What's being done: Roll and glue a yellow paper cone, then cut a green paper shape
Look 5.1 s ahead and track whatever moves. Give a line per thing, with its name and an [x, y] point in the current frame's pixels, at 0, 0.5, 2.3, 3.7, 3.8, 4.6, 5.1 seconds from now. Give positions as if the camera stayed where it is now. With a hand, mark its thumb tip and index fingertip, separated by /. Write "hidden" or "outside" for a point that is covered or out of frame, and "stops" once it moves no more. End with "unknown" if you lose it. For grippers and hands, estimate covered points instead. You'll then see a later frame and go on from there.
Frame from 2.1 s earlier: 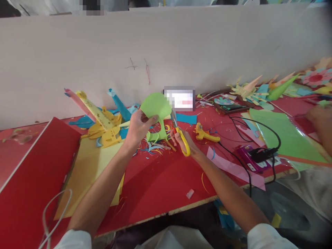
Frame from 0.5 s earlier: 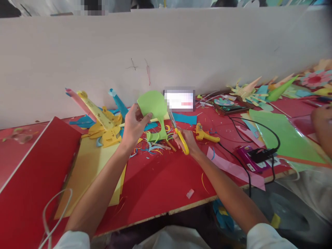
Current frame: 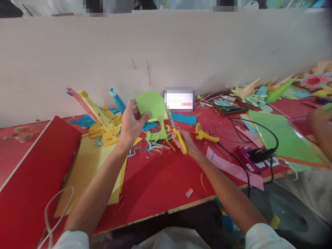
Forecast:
green folded paper shape: [151, 105] [154, 109] [153, 109] [151, 110] [155, 119] [155, 136] [154, 135]
yellow-handled scissors: [176, 132] [178, 132] [176, 134] [177, 132] [176, 135] [173, 137] [172, 140]
left hand: [151, 114]/[144, 105] [154, 118]/[147, 104] [158, 119]/[151, 108] [157, 119]/[153, 117] [159, 126]/[155, 128] [160, 141]/[154, 144] [157, 139]/[153, 144]
right hand: [169, 133]/[174, 138] [169, 132]/[174, 139] [171, 135]/[171, 141] [169, 133]/[176, 135] [171, 134]/[178, 132] [177, 138]/[176, 132] [175, 133]/[174, 137]

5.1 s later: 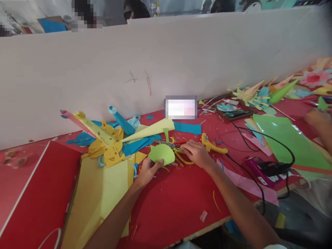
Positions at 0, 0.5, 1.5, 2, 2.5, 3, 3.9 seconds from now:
green folded paper shape: [162, 154] [160, 154] [162, 178] [181, 105] [167, 110] [155, 142] [152, 143]
left hand: [166, 160]/[161, 163] [164, 159]/[163, 158] [164, 187]/[160, 196] [183, 115]/[179, 120] [173, 117]/[165, 122] [157, 149]/[153, 146] [155, 149]/[152, 145]
right hand: [182, 148]/[181, 151] [182, 148]/[180, 152] [189, 146]/[184, 149] [185, 148]/[182, 150] [182, 149]/[181, 151] [183, 149]/[183, 145] [180, 148]/[180, 144]

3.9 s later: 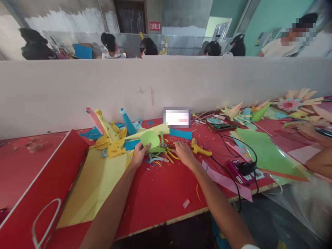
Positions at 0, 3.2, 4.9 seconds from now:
green folded paper shape: [150, 140] [158, 123] [158, 123]
yellow-handled scissors: [169, 151] [176, 146] hidden
left hand: [151, 143]/[150, 142] [163, 130]/[161, 137] [163, 130]/[160, 136]
right hand: [173, 150]/[173, 146] [172, 145]/[167, 150] unknown

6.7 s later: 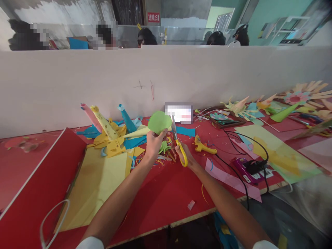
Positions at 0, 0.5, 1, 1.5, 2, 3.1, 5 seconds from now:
green folded paper shape: [160, 122] [159, 121] [159, 121] [151, 114] [147, 111] [177, 133] [158, 121]
yellow-handled scissors: [178, 144] [178, 143] [178, 142] [180, 141] [175, 148] [180, 152] [179, 145]
left hand: [169, 128]/[167, 134] [167, 128]/[165, 134] [166, 127]/[164, 133] [159, 123]/[155, 129] [154, 120]/[150, 126] [174, 133]/[170, 139] [154, 122]/[149, 128]
right hand: [174, 145]/[172, 149] [174, 144]/[174, 150] [173, 144]/[175, 151] [176, 143]/[179, 143] [178, 148]/[176, 141] [182, 136]/[186, 144] [174, 144]/[173, 148]

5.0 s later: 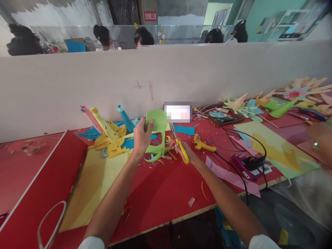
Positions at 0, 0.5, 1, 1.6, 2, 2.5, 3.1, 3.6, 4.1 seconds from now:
green folded paper shape: [157, 120] [163, 123] [161, 122] [158, 122] [156, 122] [155, 122] [155, 123] [158, 125] [161, 124]
left hand: [153, 121]/[148, 128] [160, 124]/[156, 132] [157, 123]/[153, 131] [153, 120]/[148, 130] [153, 119]/[148, 129] [149, 118]/[145, 129] [151, 118]/[143, 129] [155, 121]/[146, 130] [158, 121]/[152, 129]

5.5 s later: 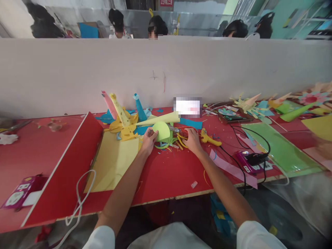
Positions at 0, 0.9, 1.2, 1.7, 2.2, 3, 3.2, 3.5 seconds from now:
green folded paper shape: [161, 131] [164, 134] [163, 131] [169, 137] [167, 135] [176, 133] stops
yellow-handled scissors: [179, 138] [189, 140] [193, 142] [193, 142] [193, 142] hidden hidden hidden
left hand: [159, 131]/[154, 133] [164, 135]/[158, 134] [157, 130]/[154, 132] [166, 132]/[163, 131] [166, 133]/[165, 134] [177, 145]/[172, 130] [176, 144]/[172, 128] [170, 136]/[166, 128]
right hand: [185, 139]/[183, 130] [170, 137]/[168, 136] [175, 136]/[170, 137] [173, 135]/[170, 137] [171, 136]/[171, 136] [174, 134]/[176, 137] [174, 135]/[177, 140] [176, 133]/[177, 136]

